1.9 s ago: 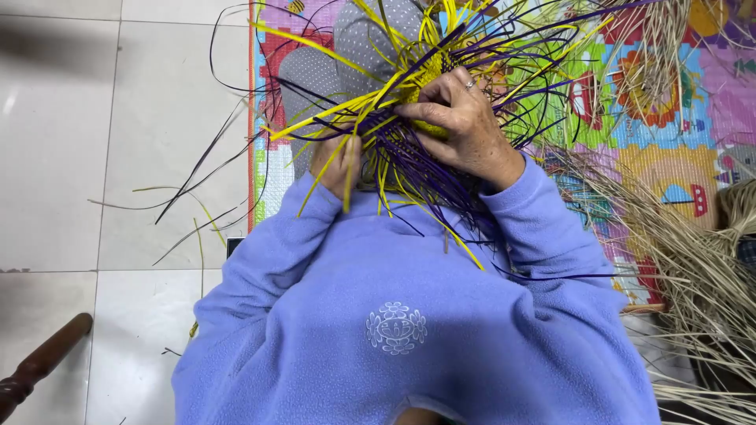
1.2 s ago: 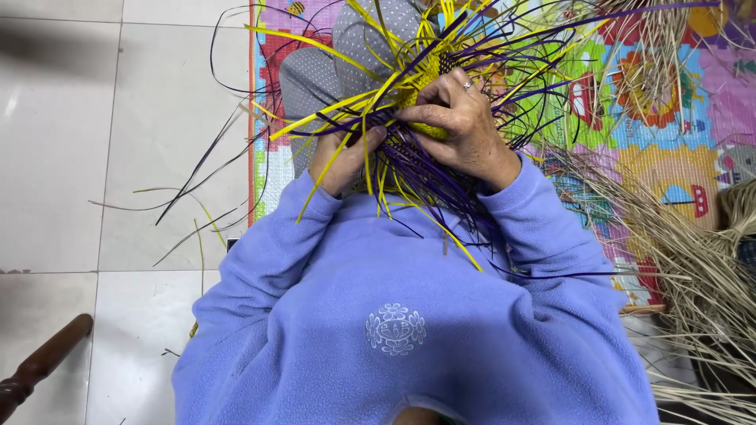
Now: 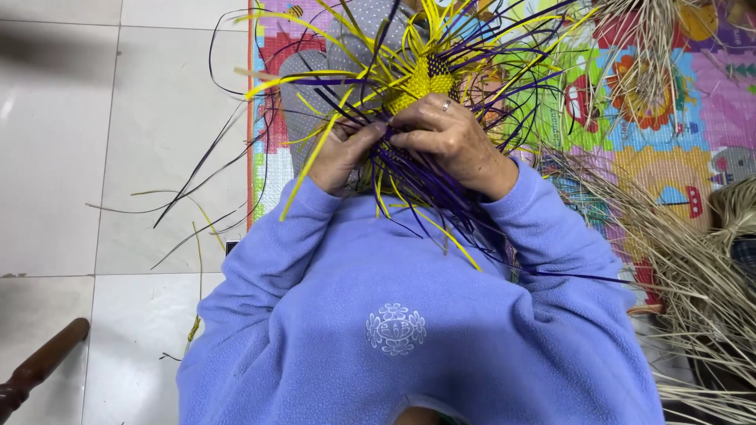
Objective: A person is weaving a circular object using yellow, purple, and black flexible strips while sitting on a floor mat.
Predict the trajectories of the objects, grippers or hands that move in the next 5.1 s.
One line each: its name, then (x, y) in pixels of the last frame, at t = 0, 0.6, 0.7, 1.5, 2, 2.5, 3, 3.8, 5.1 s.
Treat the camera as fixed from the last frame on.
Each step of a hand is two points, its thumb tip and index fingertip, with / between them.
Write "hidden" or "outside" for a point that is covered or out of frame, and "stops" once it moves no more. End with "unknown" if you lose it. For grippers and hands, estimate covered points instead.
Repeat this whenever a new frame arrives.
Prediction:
left hand: (391, 125)/(387, 125) (381, 128)/(386, 116) (381, 130)/(387, 124) (381, 133)/(381, 134) (384, 127)/(386, 121) (386, 117)/(385, 124) (394, 125)/(396, 117) (402, 113)/(389, 115) (363, 141)/(365, 129)
right hand: (395, 145)/(397, 141) (397, 117)/(395, 95) (405, 125)/(402, 115) (400, 122)/(399, 115) (397, 117)/(400, 108) (414, 129)/(405, 122) (406, 111)/(407, 102) (427, 194)/(428, 209) (406, 128)/(407, 107)

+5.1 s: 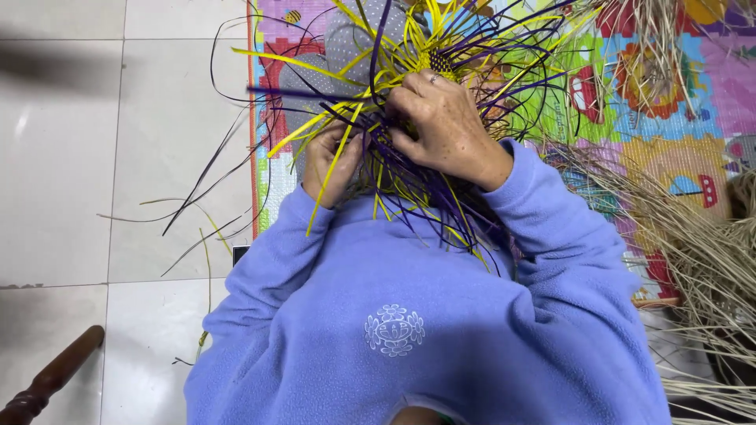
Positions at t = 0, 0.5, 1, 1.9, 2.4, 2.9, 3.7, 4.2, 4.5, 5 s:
left hand: (358, 143)/(360, 131) (364, 142)/(358, 128) (378, 133)/(365, 127) (360, 142)/(361, 122) (358, 134)/(366, 124) (317, 138)/(319, 129) (358, 138)/(363, 124) (369, 136)/(366, 130) (373, 136)/(373, 137) (365, 130)/(374, 118)
right hand: (398, 128)/(397, 107) (398, 139)/(397, 113) (396, 138)/(396, 113) (397, 140)/(394, 112) (396, 140)/(394, 113) (400, 139)/(397, 112) (402, 137)/(397, 111) (394, 131)/(388, 120) (395, 129)/(384, 121) (384, 120)/(391, 115)

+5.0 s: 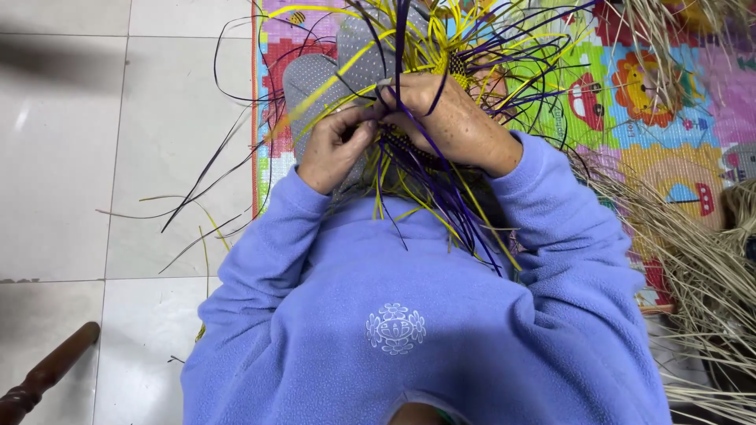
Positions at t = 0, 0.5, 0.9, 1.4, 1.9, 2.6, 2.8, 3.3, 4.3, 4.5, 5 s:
left hand: (371, 129)/(380, 118) (370, 125)/(378, 118) (376, 132)/(378, 125) (376, 128)/(377, 114) (380, 128)/(379, 123) (388, 134)/(387, 121) (383, 128)/(383, 116) (367, 112)/(359, 137) (391, 134)/(385, 116) (393, 133)/(383, 110) (388, 131)/(387, 116)
right hand: (391, 119)/(399, 115) (395, 123)/(389, 113) (384, 116)/(377, 111) (400, 114)/(386, 104) (384, 113)/(387, 106) (387, 112)/(402, 105) (400, 113)/(387, 97) (379, 190)/(409, 183) (411, 165)/(413, 155) (404, 126)/(404, 117) (393, 121)/(389, 104)

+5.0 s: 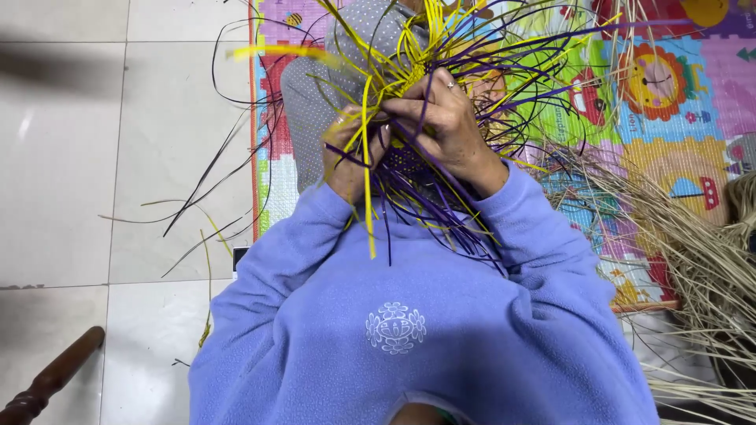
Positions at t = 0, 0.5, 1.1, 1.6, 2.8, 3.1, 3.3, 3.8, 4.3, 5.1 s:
left hand: (387, 132)/(386, 117) (383, 131)/(377, 113) (361, 103)/(359, 105) (373, 127)/(364, 137) (314, 142)/(319, 135) (265, 159)/(264, 153) (281, 130)/(276, 122) (346, 135)/(351, 134) (354, 133)/(355, 131) (352, 130)/(357, 128)
right hand: (392, 122)/(387, 105) (384, 140)/(397, 135) (335, 206)/(321, 202) (337, 206)/(337, 199) (402, 123)/(389, 116) (404, 122)/(391, 116) (400, 121)/(386, 114) (404, 125)/(390, 113) (407, 136)/(395, 108) (372, 126)/(357, 122)

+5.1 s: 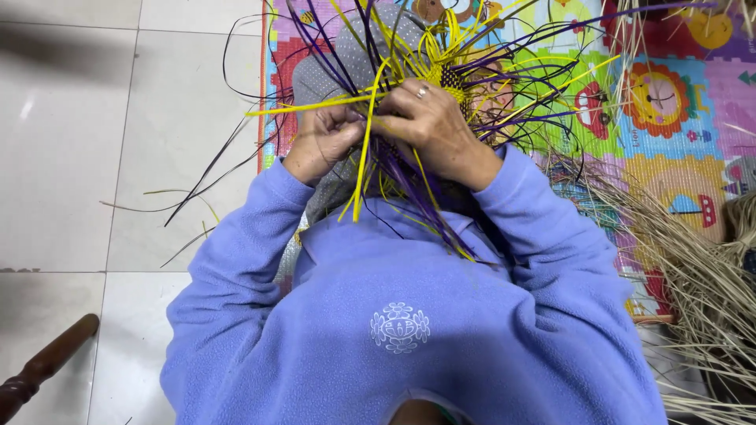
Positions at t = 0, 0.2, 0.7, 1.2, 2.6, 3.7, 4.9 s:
left hand: (359, 131)/(364, 128) (364, 131)/(363, 136) (363, 137)/(360, 140) (364, 126)/(362, 117) (363, 122)/(362, 120) (372, 125)/(375, 116) (371, 122)/(376, 121)
right hand: (382, 127)/(367, 122) (378, 107)/(387, 104) (388, 123)/(376, 104) (393, 124)/(369, 103) (390, 126)/(376, 108) (393, 110)/(387, 100) (389, 129)/(397, 134)

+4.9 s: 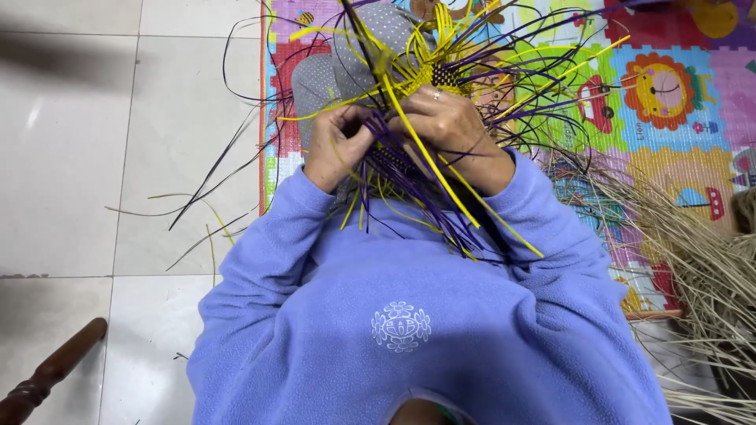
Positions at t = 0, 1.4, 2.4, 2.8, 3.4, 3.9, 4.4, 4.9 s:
yellow and purple woven piece: (421, 113) (422, 118) (422, 116) (436, 118) (433, 116) (428, 120) (429, 120) (426, 128)
left hand: (371, 123)/(376, 123) (378, 136)/(377, 123) (385, 105)/(375, 126) (376, 127)/(386, 134) (398, 132)/(378, 119) (399, 134)/(399, 117) (390, 112)/(378, 118) (378, 135)/(369, 136)
right hand: (387, 130)/(396, 135) (387, 130)/(391, 113) (368, 216)/(373, 204) (405, 231)/(422, 221) (415, 123)/(410, 112) (409, 127)/(398, 111) (391, 172)/(380, 165) (357, 192)/(343, 185)

